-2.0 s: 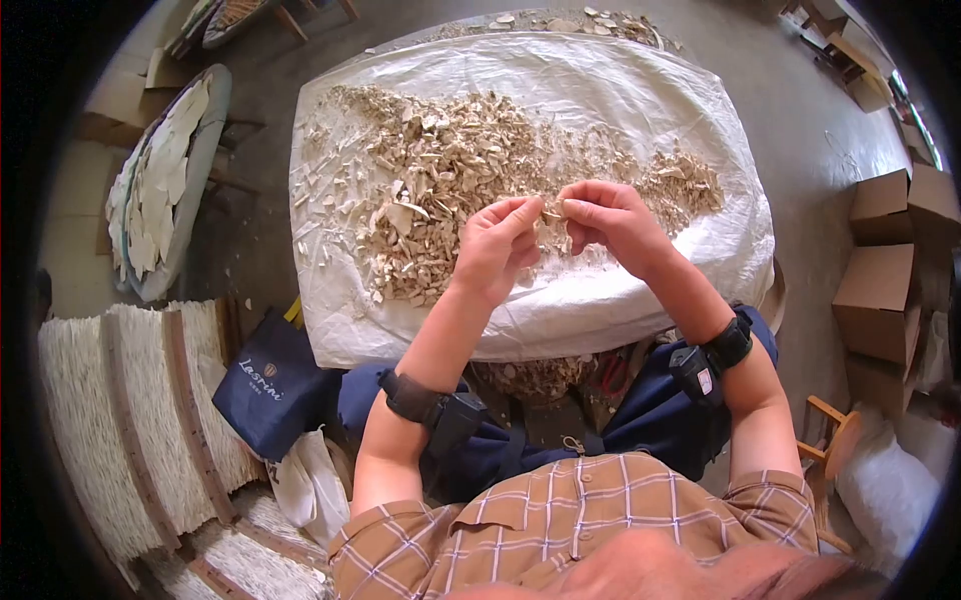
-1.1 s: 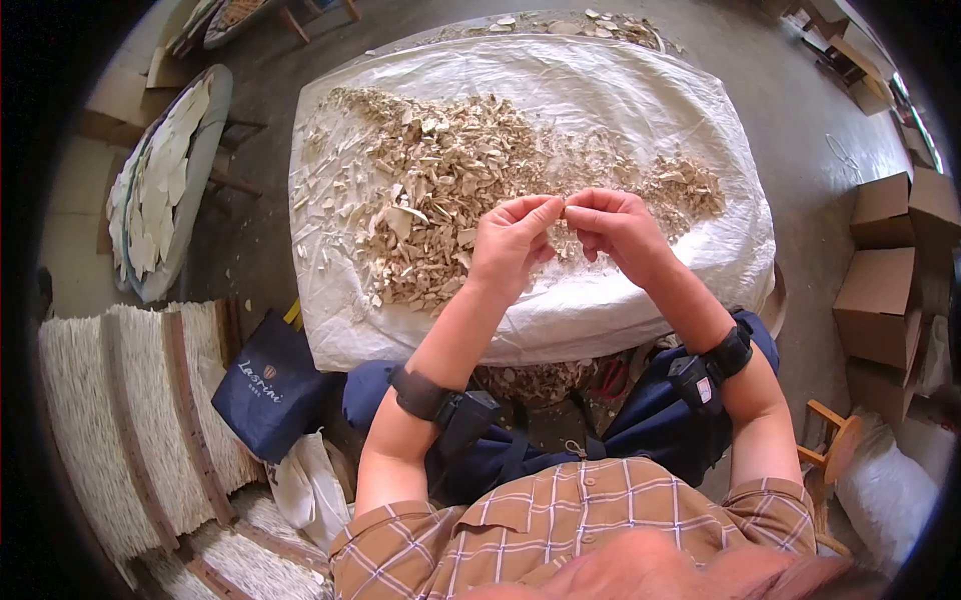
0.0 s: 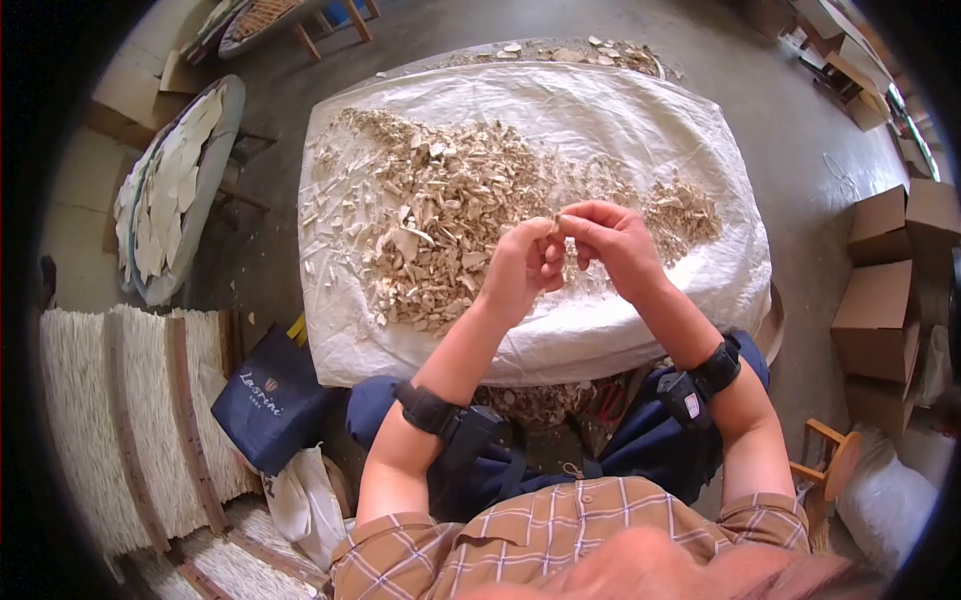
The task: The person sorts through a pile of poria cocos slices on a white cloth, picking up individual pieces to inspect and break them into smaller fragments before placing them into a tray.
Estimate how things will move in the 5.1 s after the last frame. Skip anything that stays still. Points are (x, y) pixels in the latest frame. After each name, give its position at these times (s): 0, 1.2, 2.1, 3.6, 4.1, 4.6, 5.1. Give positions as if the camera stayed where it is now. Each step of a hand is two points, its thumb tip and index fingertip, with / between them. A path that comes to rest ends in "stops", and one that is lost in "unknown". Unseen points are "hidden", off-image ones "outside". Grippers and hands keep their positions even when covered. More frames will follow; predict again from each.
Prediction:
small brown-edged poria piece: hidden hidden hidden hidden (544, 252) (568, 273) (573, 268)
handful of brown poria scraps: hidden hidden hidden (453, 238) (494, 270) hidden hidden
left hand: (549, 225)/(553, 238) (556, 221)/(559, 249) (444, 245)/(448, 263) (439, 215)/(455, 212) (492, 246)/(510, 238) (560, 275)/(564, 284) (559, 269)/(564, 274)
right hand: (568, 219)/(560, 220) (577, 225)/(568, 231) (610, 239)/(600, 237) (528, 298)/(525, 293) (552, 261)/(547, 252) (568, 283)/(580, 280) (580, 275)/(573, 269)

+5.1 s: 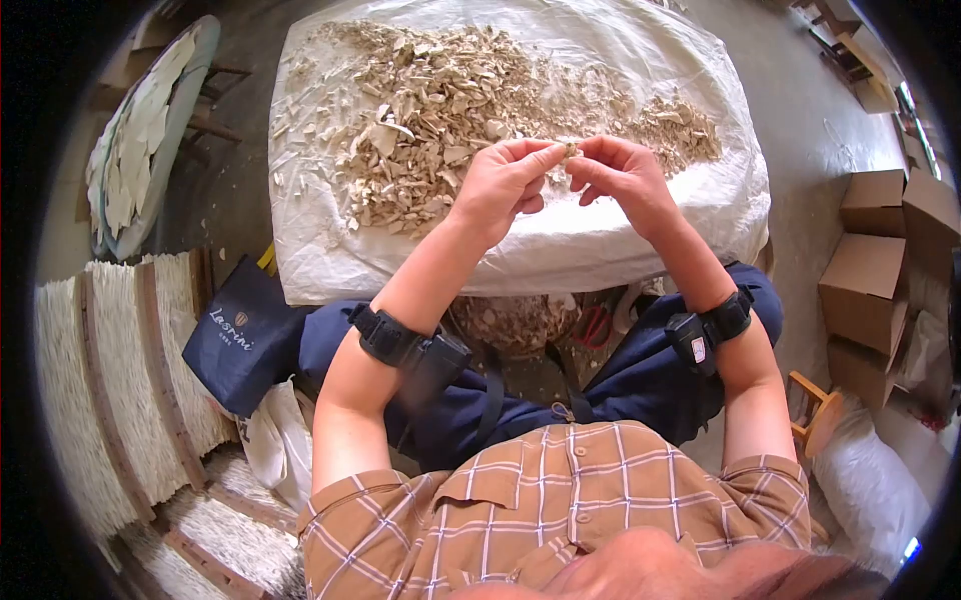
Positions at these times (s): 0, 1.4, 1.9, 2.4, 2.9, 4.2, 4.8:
small brown-edged poria piece: (572, 150) (580, 160) (581, 172) (543, 241) (562, 243) hidden hidden
left hand: (558, 147)/(562, 155) (575, 152)/(572, 174) (570, 166)/(568, 185) (536, 239)/(536, 254) (551, 242)/(553, 253) (436, 159)/(459, 168) (443, 135)/(463, 145)
right hand: (579, 158)/(571, 153) (592, 155)/(579, 161) (593, 164)/(584, 175) (553, 232)/(549, 239) (565, 238)/(559, 242) (557, 227)/(554, 225) (528, 163)/(531, 163)

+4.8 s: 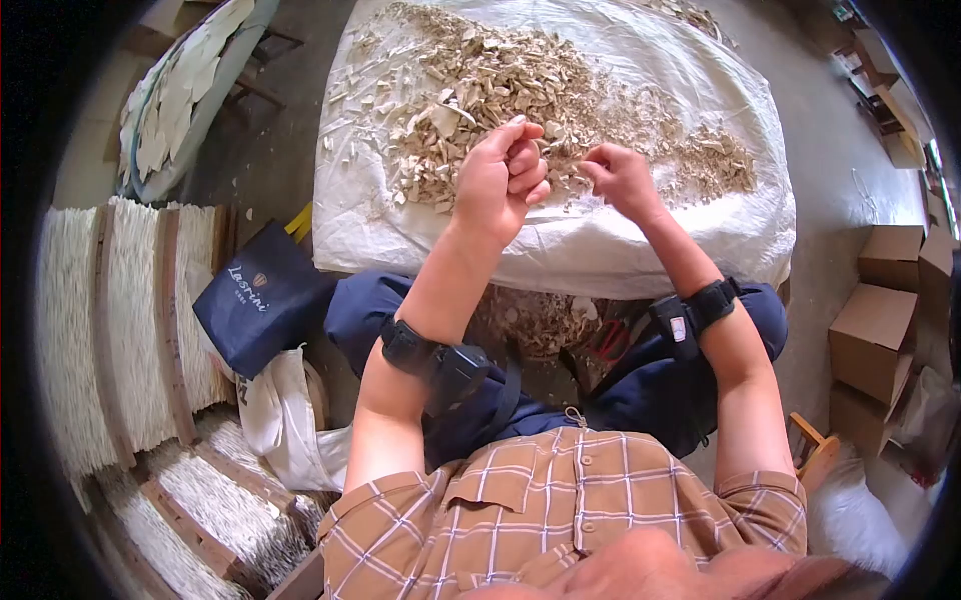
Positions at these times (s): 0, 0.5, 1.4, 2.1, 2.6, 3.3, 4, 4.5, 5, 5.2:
small white poria piece: (578, 165) (611, 177) hidden hidden hidden hidden hidden hidden hidden hidden
handful of brown poria scraps: hidden hidden hidden hidden hidden hidden hidden (576, 191) (535, 200) (563, 195)
left hand: (520, 122)/(537, 134) (608, 178)/(600, 182) (577, 164)/(589, 177) (486, 118)/(504, 123) (474, 120)/(494, 125) (481, 113)/(498, 120) (521, 134)/(538, 142) (571, 159)/(598, 169) (532, 168)/(558, 175) (550, 161)/(585, 168)
right hand: (583, 166)/(585, 167) (624, 174)/(612, 162) (683, 175)/(679, 171) (636, 169)/(631, 163) (643, 162)/(640, 159) (658, 157)/(657, 154) (643, 144)/(638, 148) (625, 167)/(610, 163) (691, 178)/(684, 169) (671, 175)/(639, 172)

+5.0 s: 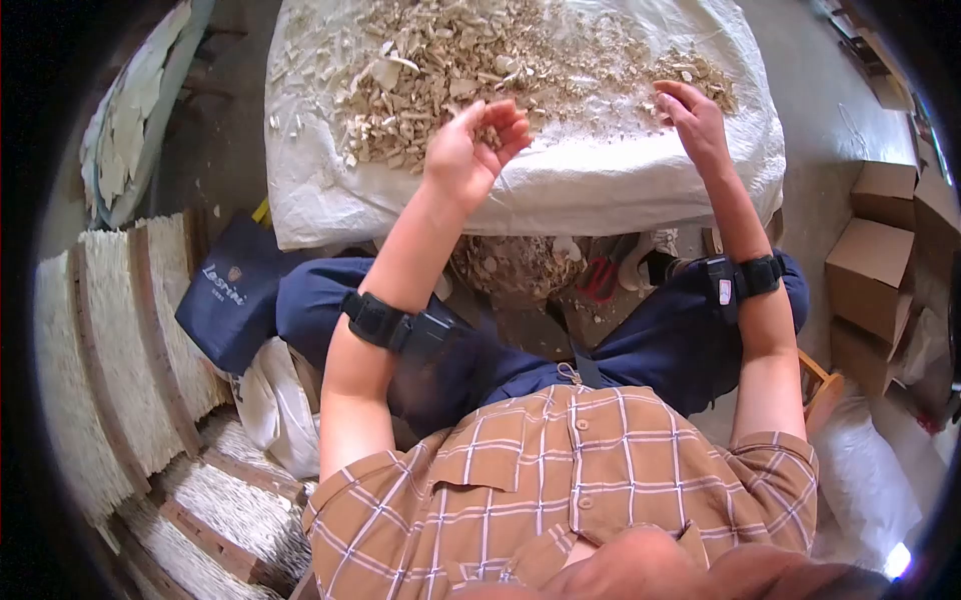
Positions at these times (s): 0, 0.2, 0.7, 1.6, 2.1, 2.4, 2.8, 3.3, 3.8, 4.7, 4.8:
handful of brown poria scraps: (488, 136) (517, 126) (582, 122) (796, 241) hidden hidden hidden hidden hidden hidden hidden
left hand: (480, 103)/(510, 106) (497, 92)/(538, 94) (553, 64)/(594, 54) (478, 63)/(517, 66) (431, 32)/(460, 33) (407, 22)/(420, 24) (413, 11)/(442, 9) (417, 11)/(449, 7) (423, 9)/(459, 4) (438, 1)/outside outside
right hand: (664, 99)/(656, 91) (640, 95)/(603, 95) (595, 94)/(572, 82) (821, 235)/(804, 227) (930, 198)/(914, 160) (718, 59)/(684, 44) (548, 109)/(551, 104) (549, 88)/(546, 90) (567, 74)/(571, 76) (537, 94)/(538, 93) (547, 85)/(542, 89)

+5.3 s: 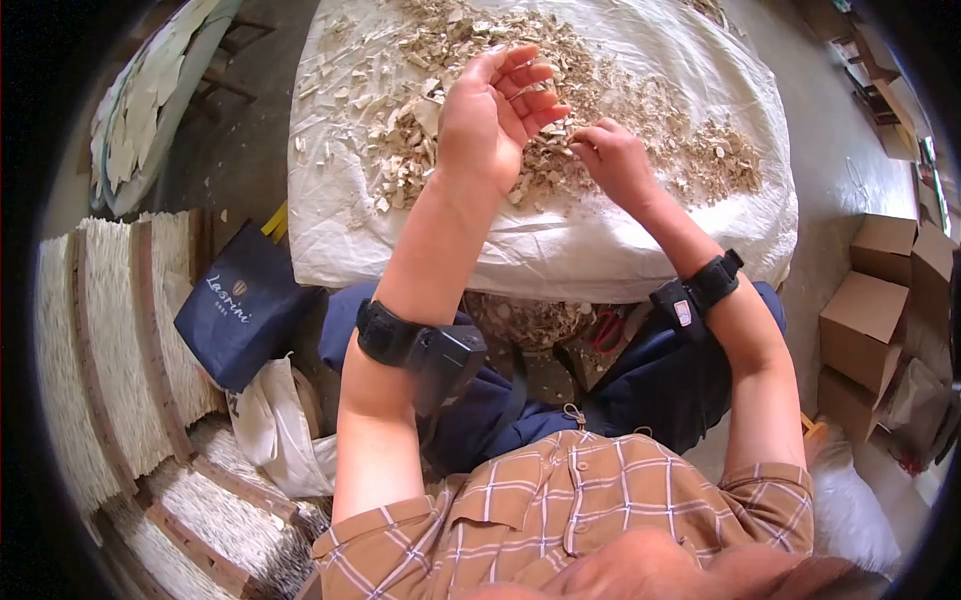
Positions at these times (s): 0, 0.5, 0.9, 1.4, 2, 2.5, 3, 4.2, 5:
dark-skinned poria slice: hidden hidden hidden (587, 159) (616, 138) (626, 145) (623, 142) (631, 137) (639, 146)
left hand: (499, 53)/(533, 52) (627, 140)/(610, 136) (561, 135)/(559, 125) (566, 168)/(568, 146) (602, 134)/(609, 131) (620, 135)/(623, 135) (615, 131)/(617, 137) (625, 135)/(628, 132) (636, 141)/(638, 149)
right hand: (580, 146)/(577, 136) (635, 140)/(621, 139) (659, 131)/(637, 131) (614, 148)/(606, 147) (633, 139)/(619, 142) (638, 151)/(631, 148) (638, 148)/(643, 155) (678, 142)/(665, 137) (656, 144)/(642, 151)

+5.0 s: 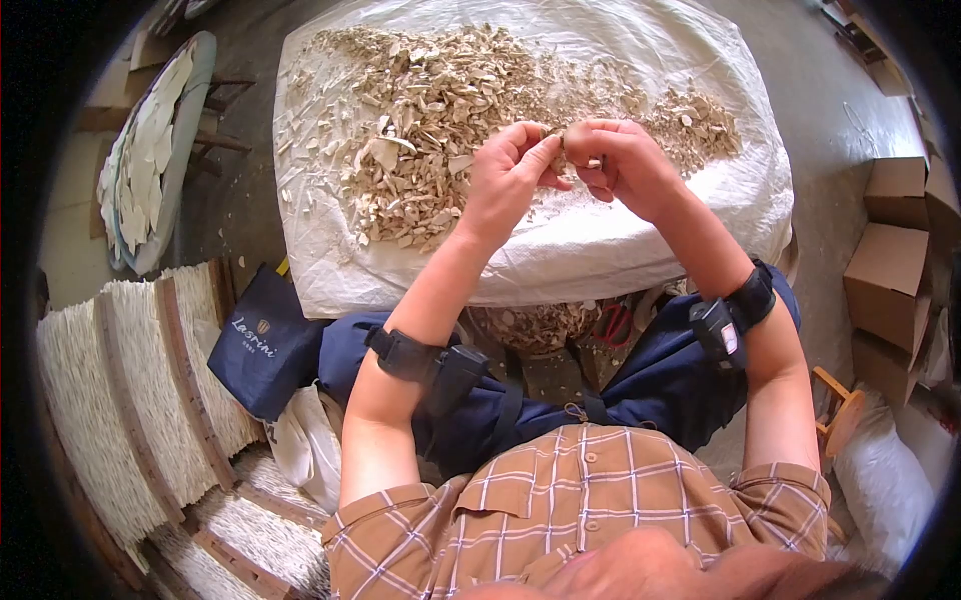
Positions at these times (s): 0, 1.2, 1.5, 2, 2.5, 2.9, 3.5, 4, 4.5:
dark-skinned poria slice: (560, 139) (554, 135) (557, 152) (566, 159) (559, 132) (587, 154) (568, 137) (564, 143) (562, 144)
left hand: (553, 136)/(561, 142) (547, 146)/(550, 141) (555, 159)/(552, 161) (549, 153)/(555, 153) (552, 136)/(556, 134) (565, 150)/(578, 149) (559, 136)/(570, 136) (562, 151)/(563, 143) (557, 156)/(557, 157)
right hand: (577, 133)/(568, 143) (570, 133)/(566, 141) (573, 159)/(571, 151) (581, 153)/(573, 155) (578, 137)/(575, 141) (603, 145)/(589, 151) (596, 131)/(585, 145) (584, 143)/(585, 156) (600, 141)/(605, 154)

